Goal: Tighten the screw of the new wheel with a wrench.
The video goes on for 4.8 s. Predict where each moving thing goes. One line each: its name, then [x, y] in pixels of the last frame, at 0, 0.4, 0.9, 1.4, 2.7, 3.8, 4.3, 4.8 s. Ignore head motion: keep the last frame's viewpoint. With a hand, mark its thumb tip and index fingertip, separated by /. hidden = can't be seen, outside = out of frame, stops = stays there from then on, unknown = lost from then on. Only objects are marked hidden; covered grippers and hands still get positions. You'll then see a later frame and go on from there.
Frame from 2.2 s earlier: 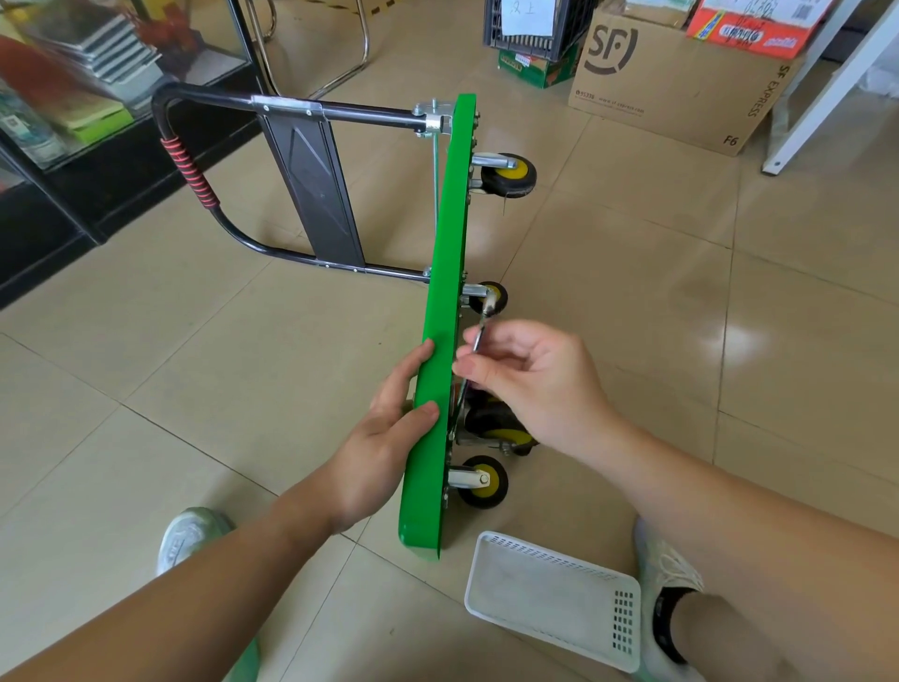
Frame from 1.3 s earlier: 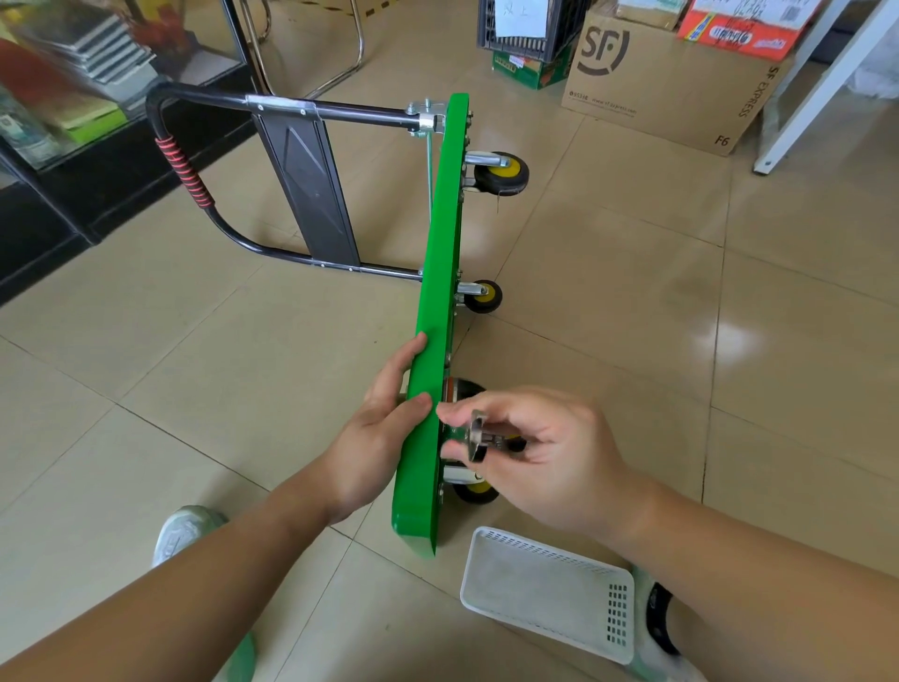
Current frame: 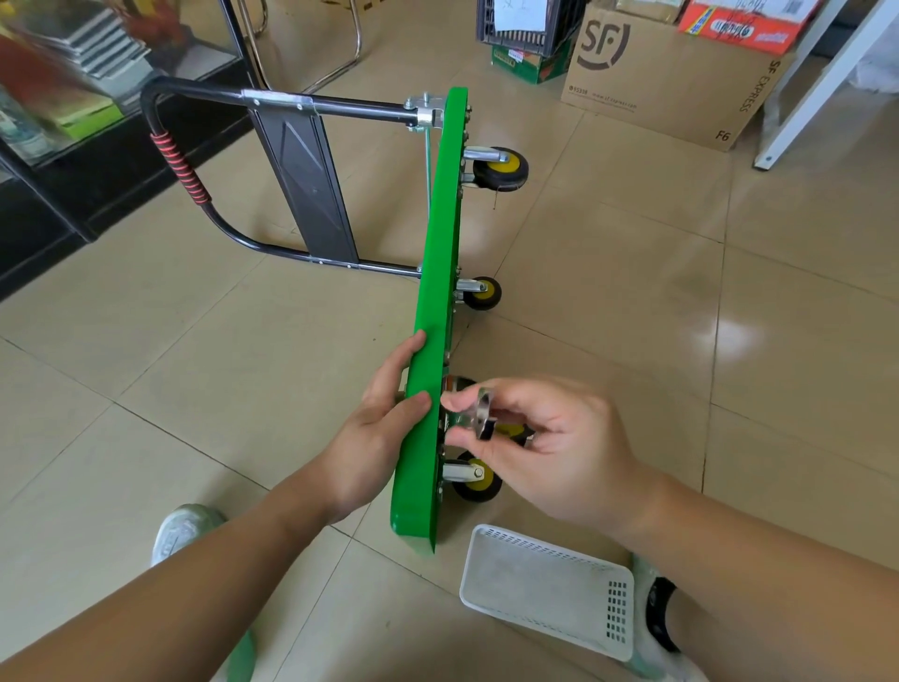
silver open-end wrench: [472, 418] [451, 445] [467, 346] [474, 399] [479, 412] [489, 329] [463, 439] [455, 369]
right hand: [458, 427]/[461, 396] [446, 441]/[442, 418] [458, 345]/[459, 317] [458, 420]/[461, 384] [465, 428]/[467, 393] [479, 333]/[485, 306] [451, 442]/[445, 414] [438, 394]/[441, 370]

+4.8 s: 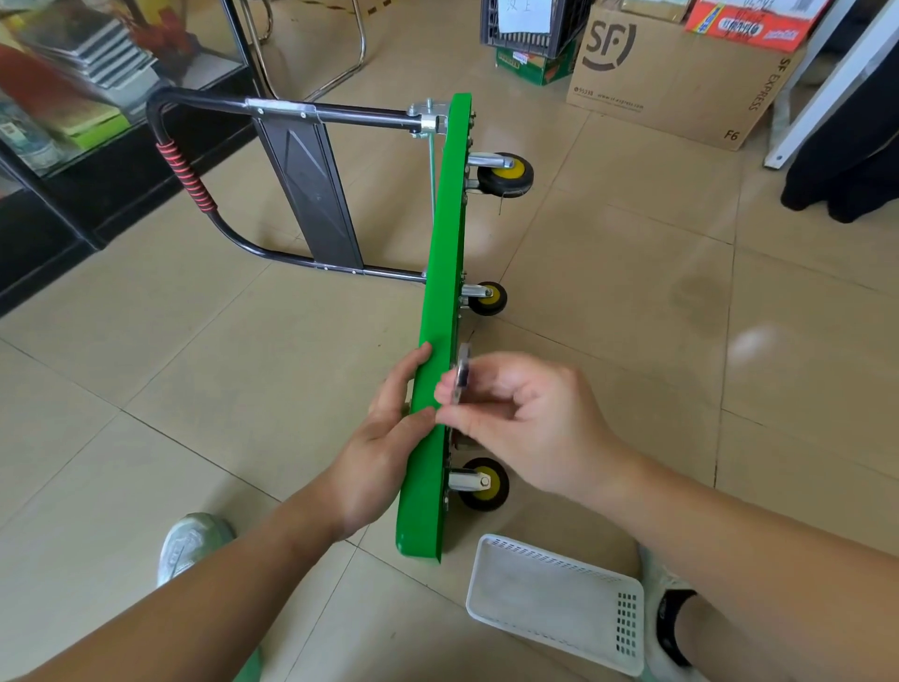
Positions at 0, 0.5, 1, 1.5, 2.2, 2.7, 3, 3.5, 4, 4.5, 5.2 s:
silver open-end wrench: [459, 387] [480, 366] [469, 470] [447, 498] [455, 427] [456, 390] [457, 387] [455, 359] [486, 373] [470, 375] [459, 361]
right hand: [442, 413]/[445, 388] [466, 383]/[467, 356] [454, 468]/[456, 443] [444, 481]/[441, 467] [443, 422]/[444, 405] [436, 404]/[441, 381] [440, 391]/[444, 365] [436, 369]/[443, 363] [473, 366]/[482, 354] [450, 373]/[458, 366] [438, 373]/[446, 363]

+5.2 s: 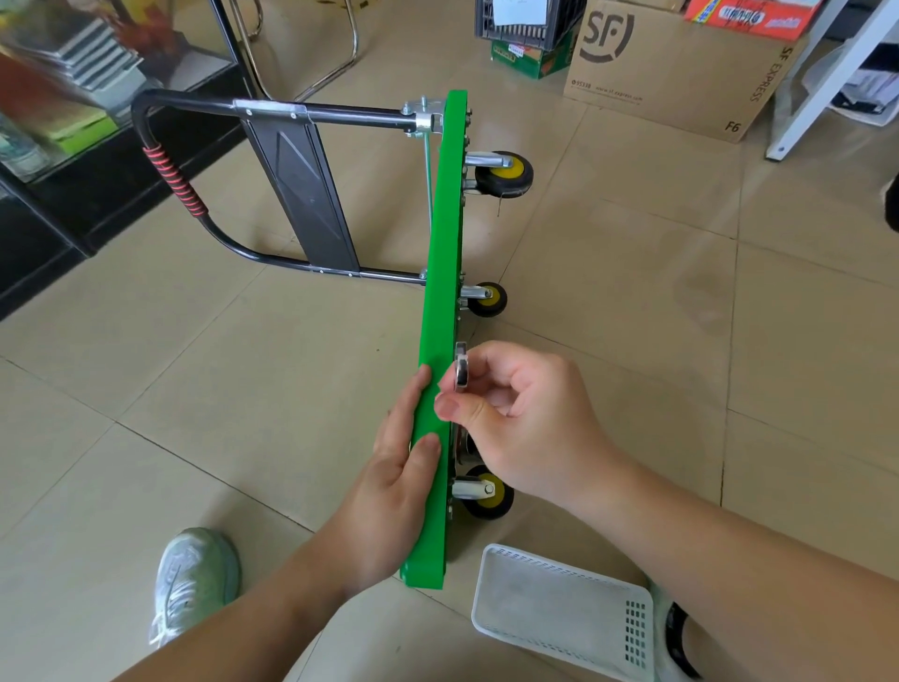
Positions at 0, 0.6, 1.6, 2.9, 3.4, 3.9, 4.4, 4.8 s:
silver open-end wrench: [461, 385] [463, 360] [469, 361] [476, 358] [488, 365] [505, 376] [495, 423] [481, 425]
left hand: [433, 431]/[430, 366] [438, 432]/[434, 364] [441, 429]/[435, 362] [440, 418]/[435, 355] stops
right hand: [438, 398]/[447, 388] [443, 363]/[452, 366] [448, 360]/[458, 350] [456, 360]/[466, 352] [471, 367]/[479, 358] [495, 358]/[507, 347] [477, 424]/[485, 413] [459, 431]/[464, 417]

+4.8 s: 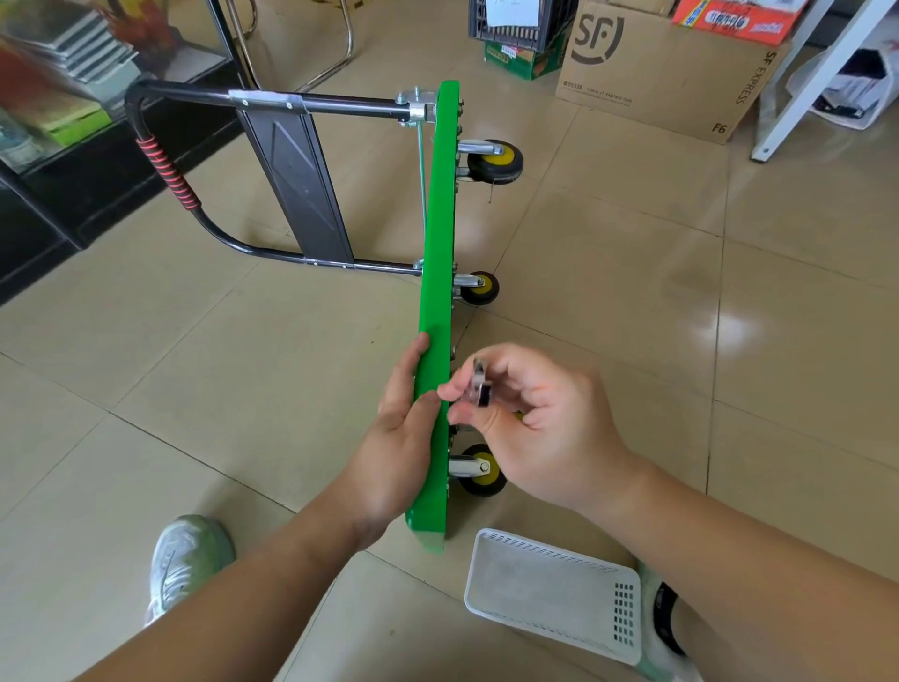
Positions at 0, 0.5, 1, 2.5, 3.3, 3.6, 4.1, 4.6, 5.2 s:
silver open-end wrench: [476, 391] [466, 451] [457, 482] [494, 430] [495, 456] [497, 447] [517, 444] [565, 462] [526, 437]
right hand: [455, 397]/[461, 382] [469, 409]/[453, 416] [456, 451]/[445, 451] [480, 434]/[481, 421] [496, 456]/[494, 442] [490, 451]/[494, 435] [530, 443]/[522, 441] [601, 455]/[586, 450] [550, 463]/[535, 444]

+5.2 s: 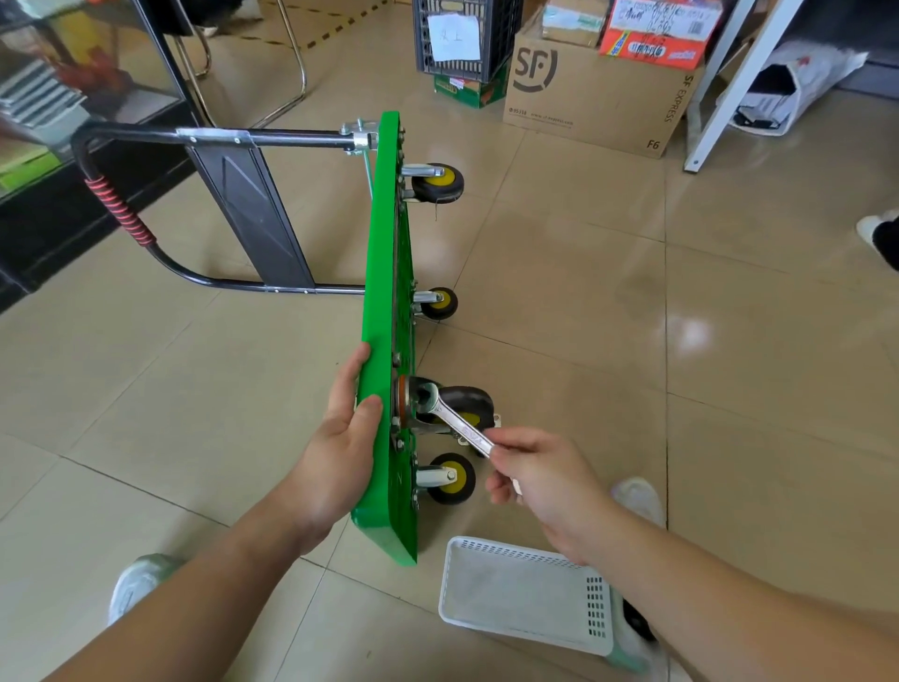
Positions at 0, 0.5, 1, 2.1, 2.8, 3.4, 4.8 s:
silver open-end wrench: [471, 433] [461, 440] [446, 512] [425, 489] [421, 474] [416, 478] [420, 470]
right hand: [494, 455]/[479, 440] [465, 465]/[477, 476] [450, 534]/[453, 561] [422, 514]/[418, 516] [420, 494]/[415, 493] [416, 511]/[406, 489] [415, 494]/[408, 459]

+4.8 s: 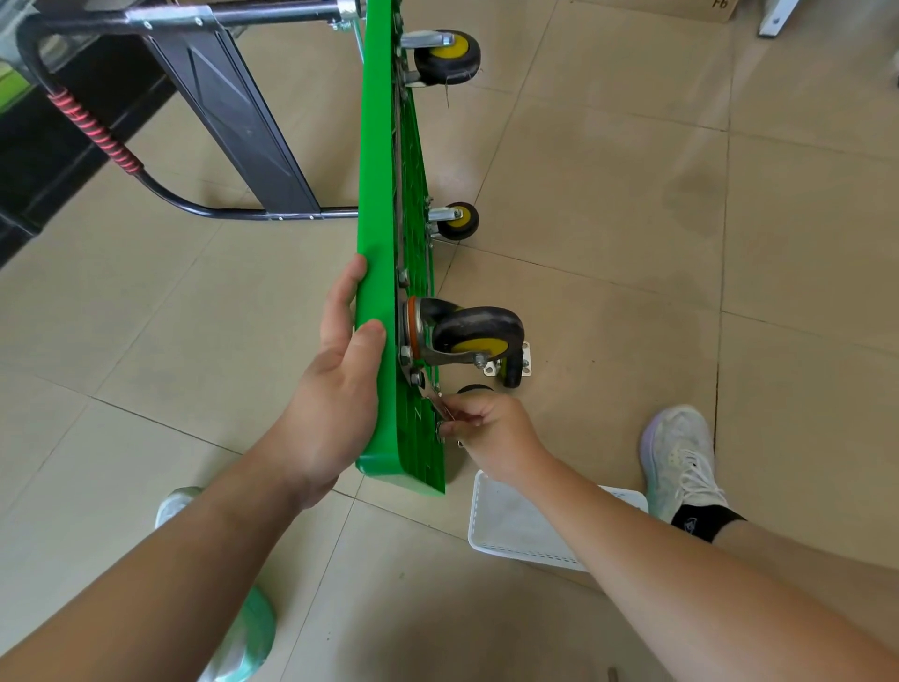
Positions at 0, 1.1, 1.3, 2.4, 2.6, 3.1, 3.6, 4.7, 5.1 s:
silver open-end wrench: [440, 405] [445, 414] [441, 403] [456, 439] [448, 426] [437, 426] [443, 471] [437, 442] [442, 474]
right hand: [436, 430]/[425, 393] [444, 440]/[432, 411] [440, 426]/[426, 400] [450, 465]/[435, 444] [447, 450]/[434, 427] [431, 456]/[420, 428] [433, 481]/[425, 479] [429, 471]/[414, 454] [430, 490]/[421, 495]

